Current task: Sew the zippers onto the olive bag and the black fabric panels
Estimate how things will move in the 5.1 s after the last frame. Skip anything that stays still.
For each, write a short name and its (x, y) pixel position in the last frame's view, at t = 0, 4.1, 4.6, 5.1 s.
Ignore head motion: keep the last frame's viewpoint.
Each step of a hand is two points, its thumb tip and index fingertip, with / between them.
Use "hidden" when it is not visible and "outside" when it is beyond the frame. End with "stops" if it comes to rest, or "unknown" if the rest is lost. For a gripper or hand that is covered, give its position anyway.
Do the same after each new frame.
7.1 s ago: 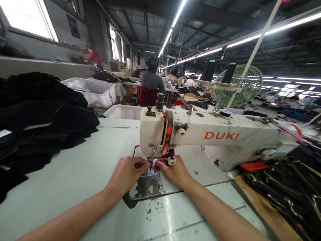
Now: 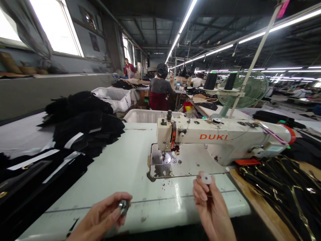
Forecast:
small silver bobbin: (206, 178) hidden hidden (192, 205)
right hand: (204, 178)/(193, 179) outside outside outside

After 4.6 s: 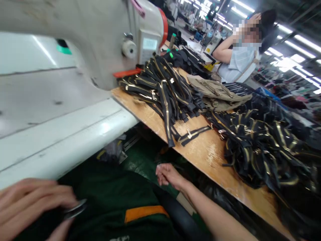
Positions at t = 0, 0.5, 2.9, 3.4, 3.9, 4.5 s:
right hand: (156, 163)/(157, 175) (117, 176)/(127, 190) outside outside unknown

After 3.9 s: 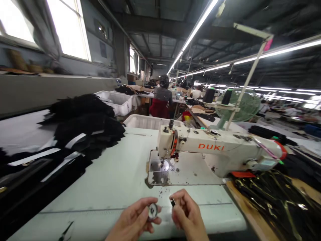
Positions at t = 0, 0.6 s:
metal bobbin case: (153, 212) (149, 227)
small silver bobbin: (173, 202) (153, 222)
left hand: (150, 207)/(157, 203) (151, 232)/(154, 213)
right hand: (173, 204)/(169, 203) (149, 235)/(150, 217)

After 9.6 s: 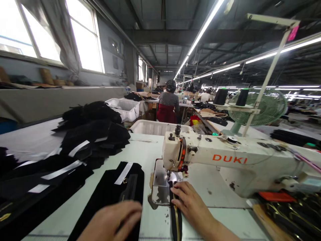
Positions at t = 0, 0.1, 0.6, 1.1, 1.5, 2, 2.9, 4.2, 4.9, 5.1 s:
black zipper with gold teeth: (175, 209) (174, 208) (175, 213) (173, 210) (173, 207) (173, 206) (172, 207) (171, 197) stops
black fabric panel with white label: (115, 201) (117, 202) (143, 208) (138, 207) (139, 206) (140, 206) (138, 205) (140, 195) stops
right hand: (174, 200)/(168, 191) (173, 201)/(168, 193) (173, 208)/(167, 197) (167, 211)/(169, 197) (174, 200)/(170, 197) (190, 180)/(187, 181) (172, 205)/(170, 194) (169, 196)/(168, 185) stops

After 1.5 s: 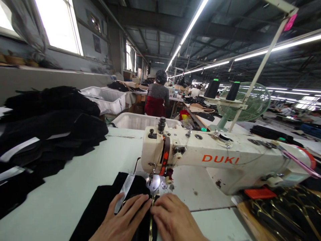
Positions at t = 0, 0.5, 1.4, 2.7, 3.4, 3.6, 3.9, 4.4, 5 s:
black zipper with gold teeth: (152, 220) (153, 218) (152, 219) (152, 205) (152, 204) (152, 202) (152, 199) (152, 201) (153, 212)
black fabric panel with white label: (117, 212) (118, 211) (115, 211) (119, 199) (121, 198) (121, 197) (121, 195) (122, 196) (122, 203)
left hand: (134, 237)/(151, 206) (129, 234)/(153, 204) (131, 237)/(151, 205) (130, 210)/(152, 191) unknown
right hand: (155, 211)/(149, 208) (176, 182)/(172, 183) (152, 218)/(150, 203) (149, 204)/(149, 191) (150, 206)/(147, 194) (149, 204)/(148, 193) (149, 199)/(149, 187) (152, 199)/(150, 187) (162, 203)/(152, 187)

